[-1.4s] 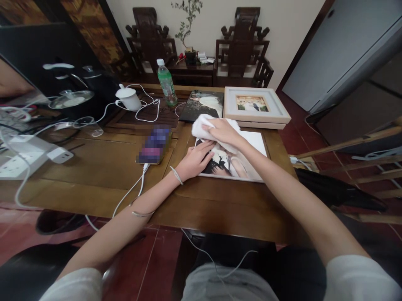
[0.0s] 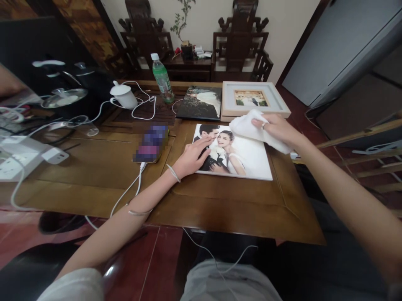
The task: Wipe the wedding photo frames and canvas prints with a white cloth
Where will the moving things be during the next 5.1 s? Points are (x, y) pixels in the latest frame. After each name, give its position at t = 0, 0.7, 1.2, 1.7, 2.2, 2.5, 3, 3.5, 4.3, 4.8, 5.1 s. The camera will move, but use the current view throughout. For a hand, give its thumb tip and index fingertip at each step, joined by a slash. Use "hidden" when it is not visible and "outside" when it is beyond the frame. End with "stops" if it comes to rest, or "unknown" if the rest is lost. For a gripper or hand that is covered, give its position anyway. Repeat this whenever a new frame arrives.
white cloth: (256, 129) (256, 168) (248, 130) (248, 166) (236, 127) (242, 162) (235, 133) (239, 159) (217, 155) (245, 150) (238, 141)
left hand: (210, 150)/(216, 142) (208, 149)/(214, 142) (207, 149)/(215, 142) (207, 149)/(214, 142) (208, 149)/(215, 142) (208, 149)/(214, 143) (208, 149)/(215, 142) (208, 149)/(215, 140) (200, 134)/(208, 130) (212, 153)/(216, 141) (211, 152)/(217, 143)
right hand: (253, 120)/(256, 129) (254, 181)/(254, 190) (240, 126)/(238, 129) (247, 182)/(232, 179) (228, 125)/(230, 133) (240, 178)/(226, 176) (227, 134)/(229, 141) (237, 176)/(225, 175) (215, 172)/(203, 175) (241, 156)/(245, 164) unknown

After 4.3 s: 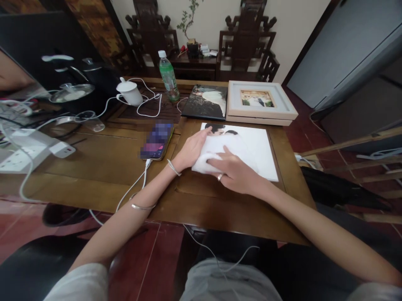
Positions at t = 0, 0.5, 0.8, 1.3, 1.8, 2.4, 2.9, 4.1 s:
white cloth: (223, 155) (252, 151) (244, 141) (234, 128) (262, 157) (261, 130) (268, 173) (255, 162)
left hand: (207, 133)/(214, 130) (218, 152)/(222, 140) (217, 152)/(223, 143) (217, 152)/(222, 143) (217, 152)/(222, 143) (217, 153)/(219, 138) (216, 150)/(219, 137) (214, 148)/(219, 138)
right hand: (221, 171)/(209, 174) (248, 157)/(252, 165) unknown

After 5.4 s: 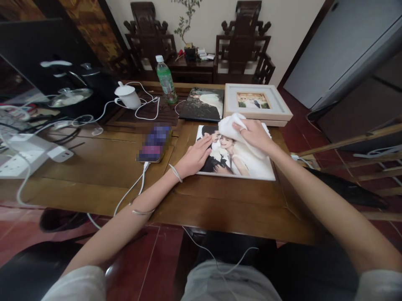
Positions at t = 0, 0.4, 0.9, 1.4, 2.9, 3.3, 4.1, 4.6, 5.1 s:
white cloth: (240, 131) (241, 147) (243, 155) (236, 133) (250, 149) (212, 128) (262, 154) (259, 148) (260, 138)
left hand: (211, 150)/(216, 139) (211, 150)/(216, 139) (210, 150)/(216, 140) (208, 150)/(215, 139) (214, 151)/(219, 140) (215, 154)/(219, 146) stops
right hand: (234, 125)/(238, 133) (235, 152)/(233, 159) (238, 160)/(234, 166) (227, 138)/(226, 143) (245, 152)/(250, 161) (202, 123)/(209, 130) (262, 161)/(268, 171) (255, 143)/(263, 153) (259, 132)/(265, 142)

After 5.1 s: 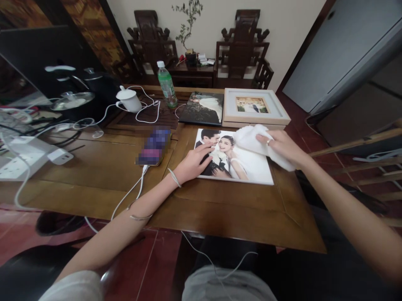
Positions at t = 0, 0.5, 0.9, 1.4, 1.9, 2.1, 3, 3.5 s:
white cloth: (259, 142) (258, 168) (248, 135) (247, 177) (238, 132) (238, 147) (235, 138) (249, 174)
right hand: (258, 136)/(264, 146) (255, 171)/(265, 181) (245, 127)/(249, 136) (245, 184)/(253, 197) (230, 124)/(234, 133) (230, 144)/(239, 154) (227, 132)/(232, 140) (242, 176)/(245, 186)

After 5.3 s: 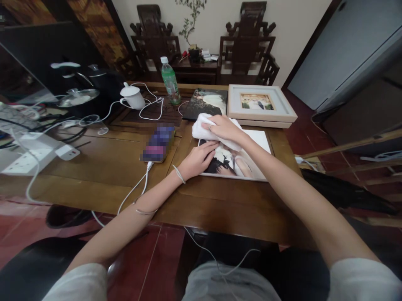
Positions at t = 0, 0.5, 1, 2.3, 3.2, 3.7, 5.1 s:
white cloth: (212, 130) (258, 134) (258, 174) (261, 145) (260, 178) (246, 129) (239, 134)
left hand: (216, 152)/(222, 146) (217, 152)/(223, 144) (217, 152)/(223, 143) (216, 153)/(220, 143) (215, 152)/(220, 143) (215, 153)/(221, 143) (213, 151)/(217, 139)
right hand: (204, 126)/(210, 133) (255, 126)/(258, 135) (255, 176)/(263, 189) (257, 138)/(268, 149) (256, 188)/(262, 199) (239, 119)/(240, 125) (227, 132)/(231, 140)

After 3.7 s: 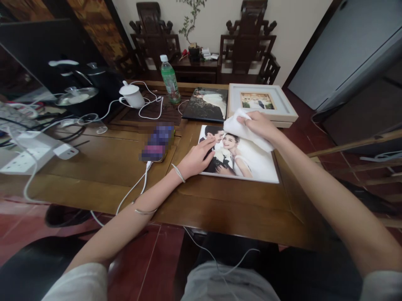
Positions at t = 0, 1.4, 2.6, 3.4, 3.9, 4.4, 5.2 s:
white cloth: (246, 128) (239, 133) (221, 162) (214, 127) (253, 131) (258, 178) (262, 152)
left hand: (215, 152)/(220, 142) (212, 150)/(217, 138) (204, 141)/(213, 129) (220, 157)/(221, 147) (219, 154)/(221, 146) (218, 154)/(220, 141) (217, 153)/(219, 142)
right hand: (239, 118)/(240, 124) (227, 131)/(230, 139) (214, 170)/(213, 175) (207, 120)/(213, 129) (250, 121)/(252, 129) (254, 185)/(258, 197) (259, 147)/(267, 159)

